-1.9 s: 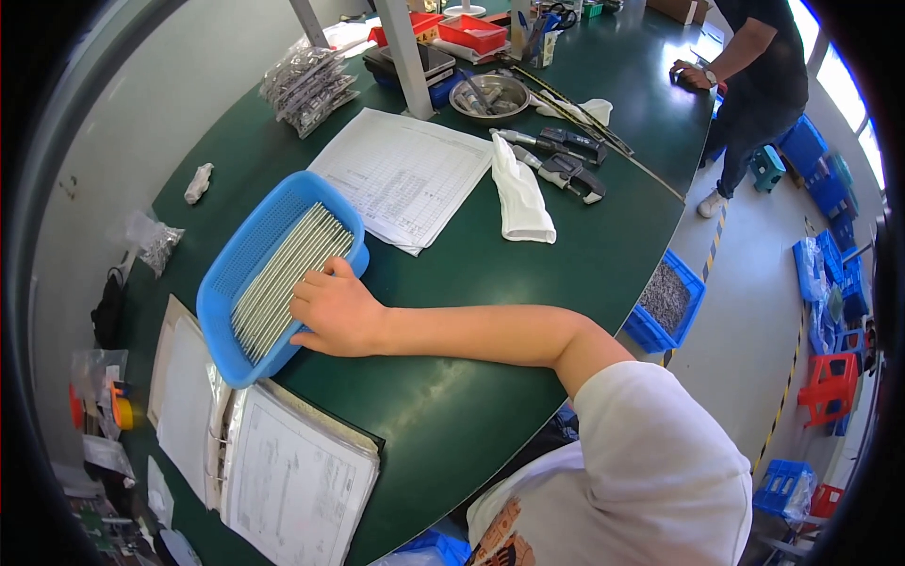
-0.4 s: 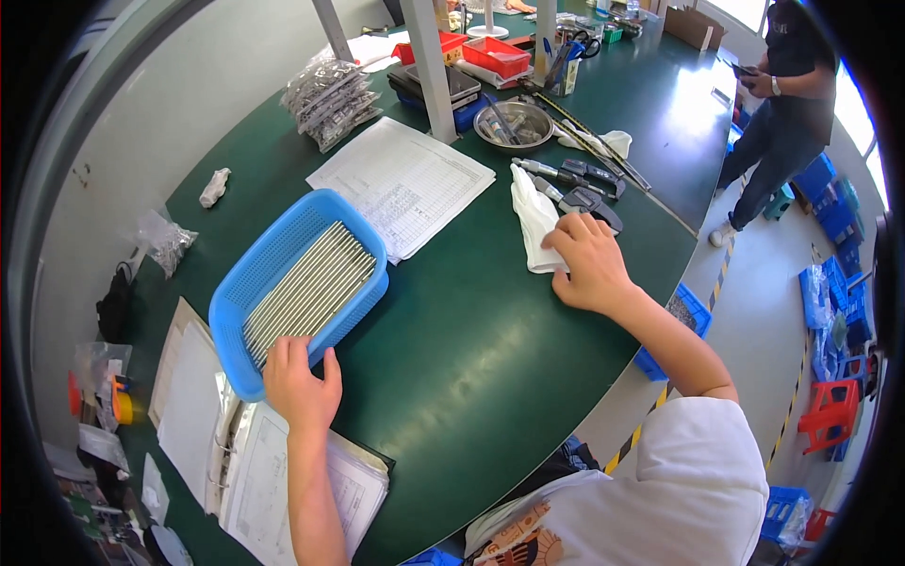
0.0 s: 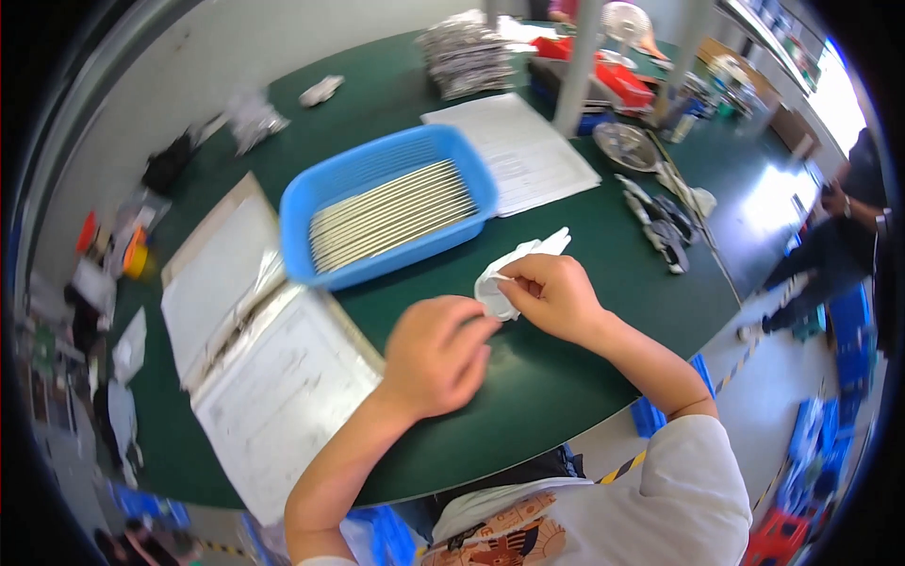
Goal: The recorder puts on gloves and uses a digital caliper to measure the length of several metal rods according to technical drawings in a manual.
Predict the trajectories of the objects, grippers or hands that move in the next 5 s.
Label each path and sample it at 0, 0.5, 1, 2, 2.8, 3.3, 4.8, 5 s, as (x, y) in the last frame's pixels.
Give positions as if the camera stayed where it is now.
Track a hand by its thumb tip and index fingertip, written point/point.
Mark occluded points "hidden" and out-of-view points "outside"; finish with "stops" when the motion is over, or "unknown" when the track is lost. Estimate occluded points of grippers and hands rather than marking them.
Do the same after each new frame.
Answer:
left hand: (471, 341)/(481, 315) (353, 348)/(360, 320) (327, 330)/(298, 296) (366, 368)/(358, 324) (351, 362)/(319, 303) (246, 378)/(264, 326) (329, 357)/(313, 319) (320, 317)/(312, 283)
right hand: (504, 286)/(504, 282) (343, 376)/(324, 369) (351, 458)/(336, 453) (318, 324)/(329, 306) (352, 454)/(355, 416) (405, 506)/(407, 497) (391, 491)/(395, 482) (378, 452)/(389, 437)

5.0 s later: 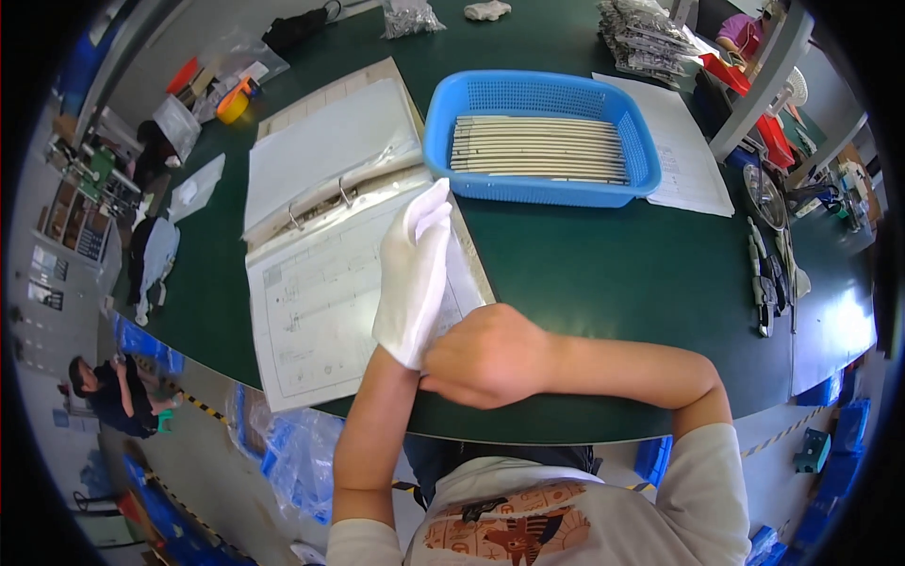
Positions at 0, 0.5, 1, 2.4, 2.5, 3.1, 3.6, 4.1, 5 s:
thin metal rod: hidden hidden (457, 51) (365, 345) stops
left hand: (444, 220)/(446, 183) (545, 137)/(541, 134) (474, 82)/(483, 72) (272, 385)/(268, 375) stops
right hand: (439, 382)/(460, 371) (491, 361)/(508, 355) (495, 339)/(515, 337) (471, 319)/(466, 310) (470, 319)/(465, 311) (475, 322)/(467, 311) (467, 324)/(465, 314) (463, 319)/(472, 312) (481, 317)/(469, 309)

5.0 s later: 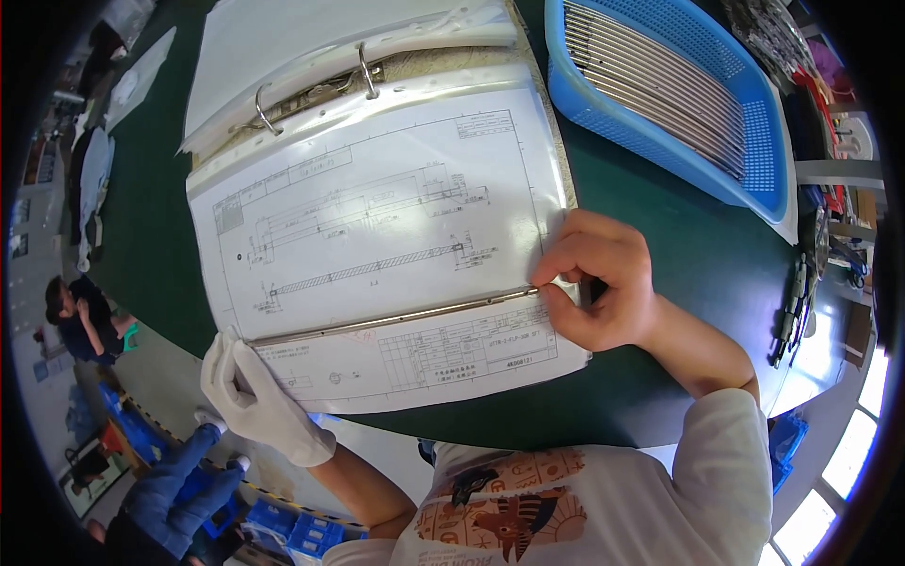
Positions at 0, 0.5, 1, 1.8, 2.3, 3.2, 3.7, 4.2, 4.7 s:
thin metal rod: (393, 318) (382, 319) (377, 314) (380, 315) (382, 304) (363, 263) stops
left hand: (241, 350)/(236, 337) (250, 353)/(243, 335) (256, 351)/(252, 338) (259, 354)/(250, 336) (232, 349)/(225, 326) (257, 438)/(182, 428) (208, 407)/(194, 392) (295, 408)/(199, 423) (307, 391)/(216, 392)
right hand: (556, 287)/(550, 281) (567, 278)/(560, 270) (573, 272)/(565, 264) (575, 272)/(568, 264) (554, 267)/(549, 263) (353, 473)/(376, 444) (377, 470)/(385, 456) (347, 460)/(377, 442) (389, 451)/(397, 449)

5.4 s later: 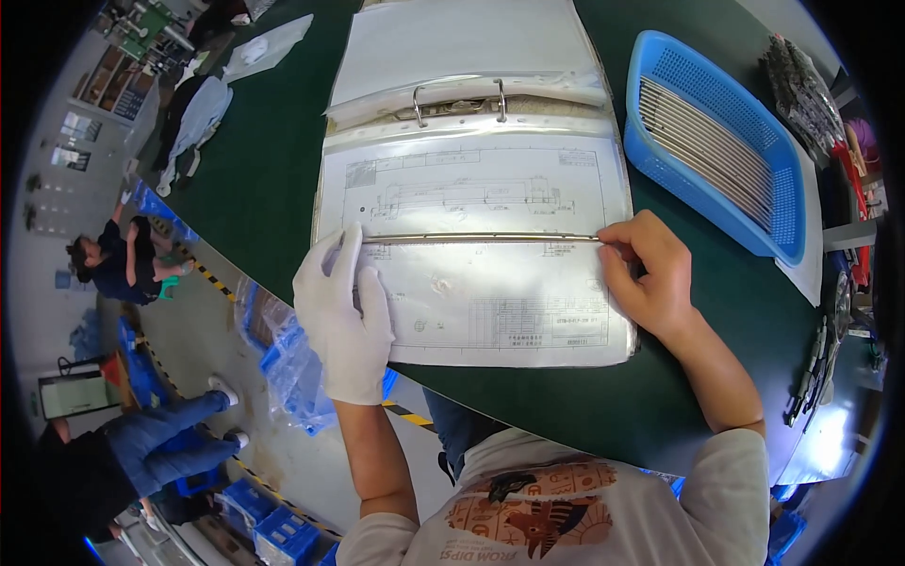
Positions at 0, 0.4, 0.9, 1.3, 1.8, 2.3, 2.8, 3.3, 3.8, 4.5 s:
thin metal rod: (479, 238) (479, 253) (480, 268) (472, 283) (471, 300) (480, 279) (482, 279) (476, 275) (476, 274) (467, 276)
left hand: (366, 275)/(356, 231) (354, 280)/(347, 248) (343, 286)/(338, 258) (343, 292)/(338, 262) (340, 302)/(337, 269) (341, 298)/(338, 267) (337, 296)/(333, 265) (344, 295)/(336, 264) stops
right hand: (611, 250)/(610, 239) (607, 262)/(608, 258) (601, 280)/(606, 272) (626, 255)/(623, 236) (606, 255)/(593, 218) (619, 287)/(615, 273) (613, 293)/(607, 277) (607, 296)/(605, 274) (605, 296)/(605, 274) (603, 298)/(590, 272)

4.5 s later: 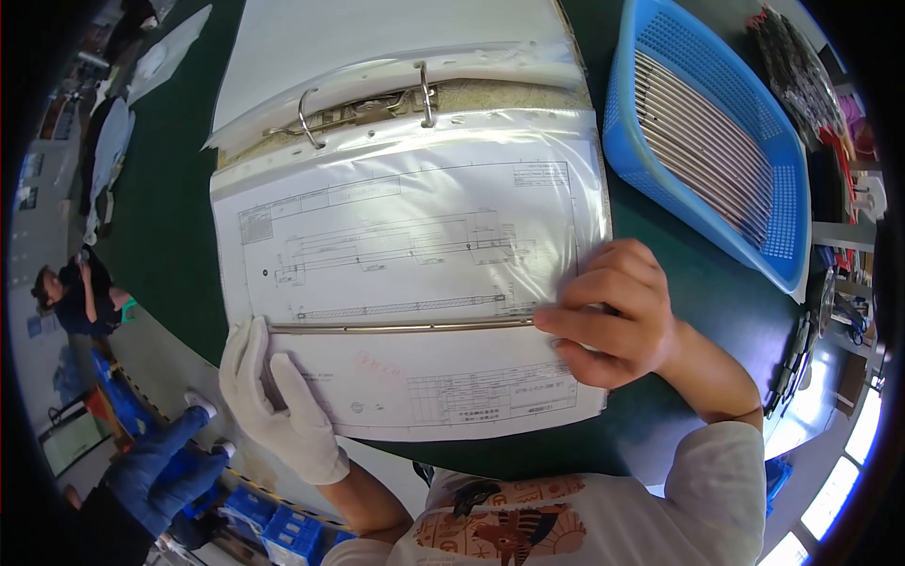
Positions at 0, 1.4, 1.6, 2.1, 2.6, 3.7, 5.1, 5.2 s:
thin metal rod: (404, 328) (396, 323) (393, 324) (389, 314) stops
left hand: (277, 360)/(259, 326) (288, 358)/(268, 322) (289, 360)/(268, 325) (411, 404)/(364, 348) (523, 405)/(487, 328) (450, 386)/(379, 320) (356, 360)/(282, 314) (351, 356)/(276, 312)
right hand: (571, 337)/(555, 314) (561, 328)/(548, 315) (561, 327)/(549, 315) stops

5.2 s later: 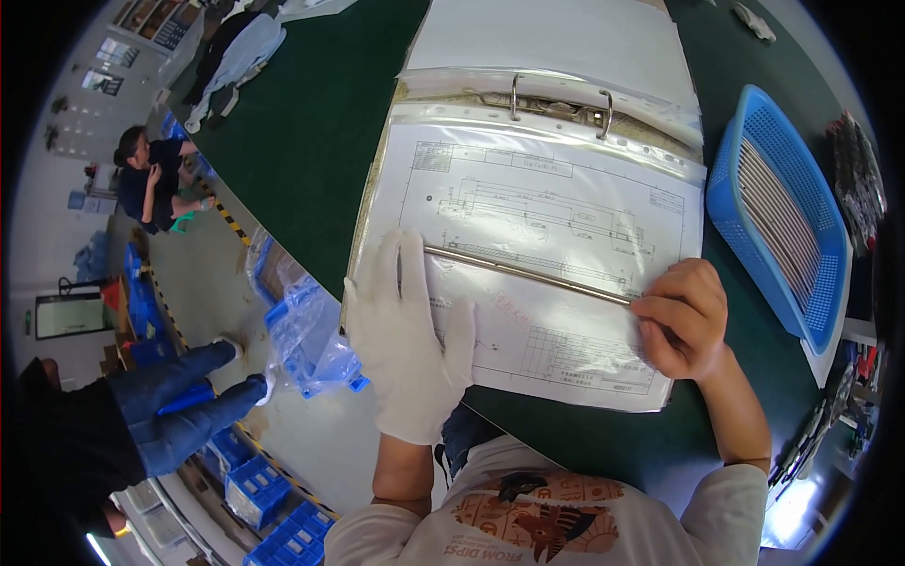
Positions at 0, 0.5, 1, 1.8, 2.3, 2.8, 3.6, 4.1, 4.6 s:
thin metal rod: (518, 272) (516, 270) (516, 273) (517, 330) (513, 341) (515, 340) (543, 342) (478, 373) (486, 426)
left hand: (463, 304)/(411, 240) (452, 290)/(388, 230) (437, 284)/(390, 223) (423, 326)/(361, 283) (404, 327)/(367, 298) (396, 327)/(364, 297) (561, 395)/(579, 407) (558, 401)/(576, 412) (396, 409)/(437, 443)
right hand: (649, 323)/(645, 304) (649, 320)/(645, 305) (648, 326)/(651, 315) (659, 361)/(663, 348) (653, 360)/(660, 356) (650, 358)/(658, 355) (581, 463)/(595, 455) (606, 430)/(618, 427) (626, 424)/(628, 416)

